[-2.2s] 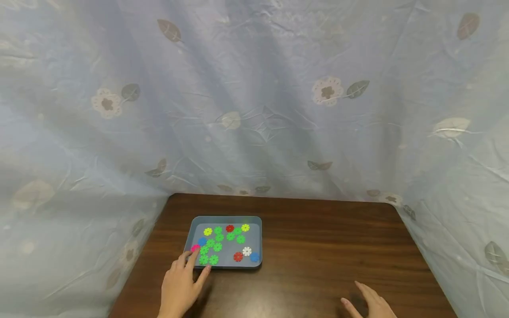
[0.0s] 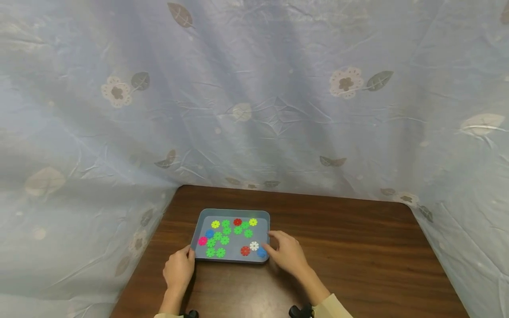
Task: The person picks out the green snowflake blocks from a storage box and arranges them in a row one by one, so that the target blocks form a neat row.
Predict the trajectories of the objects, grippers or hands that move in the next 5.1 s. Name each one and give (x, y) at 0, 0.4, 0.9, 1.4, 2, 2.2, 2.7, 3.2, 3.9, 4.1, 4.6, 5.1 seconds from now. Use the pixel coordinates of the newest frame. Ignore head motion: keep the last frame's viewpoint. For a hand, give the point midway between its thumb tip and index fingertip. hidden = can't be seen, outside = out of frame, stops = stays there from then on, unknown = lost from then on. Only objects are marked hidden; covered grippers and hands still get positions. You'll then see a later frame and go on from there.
green snowflake block: (248, 233) (248, 233) (248, 233) (247, 234) (247, 234) (247, 233) (252, 224) (271, 218) (285, 224) (286, 224) hidden hidden
right hand: (264, 238) (253, 232) (247, 231) (250, 238) (250, 237) (250, 234) (254, 225) (273, 217) (287, 224) (288, 224) (282, 222) (264, 221)

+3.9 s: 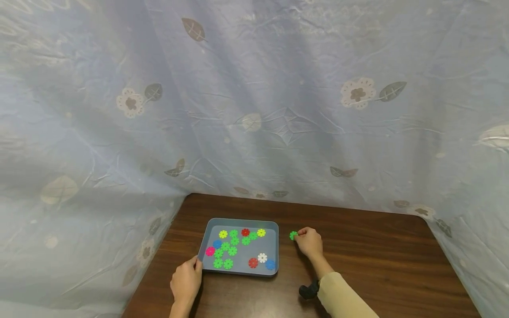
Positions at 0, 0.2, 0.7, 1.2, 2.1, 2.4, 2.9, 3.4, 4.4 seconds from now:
green snowflake block: (228, 263) (228, 263) (228, 263) (228, 263) (228, 263) (228, 263) (228, 262) (228, 261) (246, 247)
right hand: (296, 235) (297, 235) (291, 232) (273, 231) (236, 247) (229, 255) (225, 261) (227, 262) (245, 241)

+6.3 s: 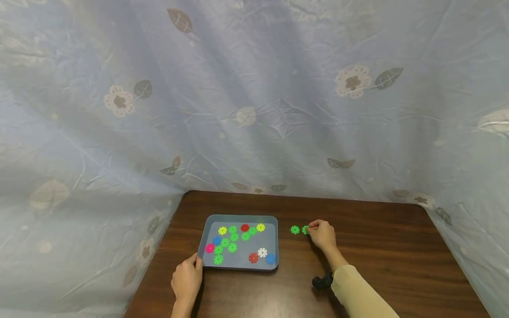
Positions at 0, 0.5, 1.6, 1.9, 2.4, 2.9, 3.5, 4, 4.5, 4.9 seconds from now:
green snowflake block: (232, 247) (232, 247) (232, 247) (232, 247) (232, 247) (232, 248) (233, 246) (235, 242) (250, 231) (265, 224)
right hand: (307, 228) (298, 224) (249, 234) (238, 238) (232, 245) (231, 248) (231, 244) (235, 238) (249, 229) (264, 222)

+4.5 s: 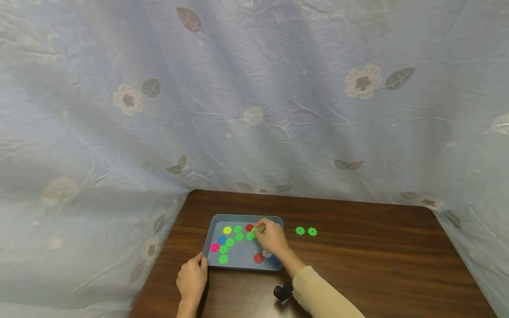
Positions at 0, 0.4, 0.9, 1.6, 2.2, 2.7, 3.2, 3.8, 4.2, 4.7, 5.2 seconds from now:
green snowflake block: (255, 231) (270, 224) (296, 221) (323, 227) (325, 232) stops
right hand: (254, 229) (270, 222) (296, 218) (322, 224) (326, 230) (326, 230) (306, 225) (278, 226) (260, 232) (240, 242) (226, 254)

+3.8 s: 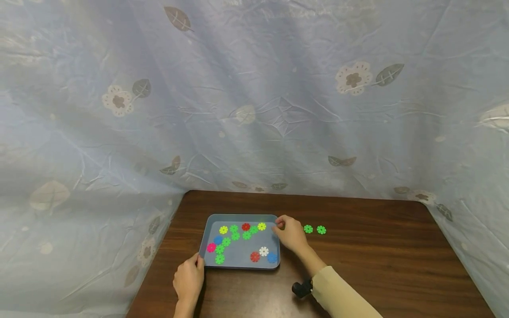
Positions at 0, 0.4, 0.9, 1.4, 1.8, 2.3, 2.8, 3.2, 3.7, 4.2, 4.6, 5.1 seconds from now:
green snowflake block: (220, 259) (220, 259) (220, 259) (220, 259) (220, 259) (219, 258) (220, 257) (232, 249) (259, 228) (291, 220) (314, 220) (333, 227)
right hand: (273, 225) (256, 231) (236, 241) (222, 253) (220, 258) (222, 259) (222, 254) (232, 245) (258, 227) (291, 218) (315, 218) (333, 225)

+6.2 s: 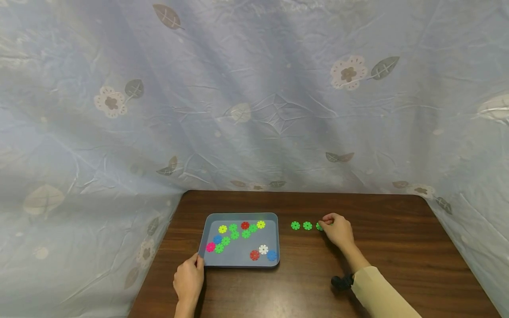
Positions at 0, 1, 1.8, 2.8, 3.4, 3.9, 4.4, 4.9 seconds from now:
green snowflake block: (246, 234) (246, 234) (246, 234) (246, 234) (261, 223) (297, 213) (330, 214) (342, 222)
right hand: (320, 221) (264, 223) (246, 232) (246, 234) (261, 221) (297, 211) (330, 212) (342, 221)

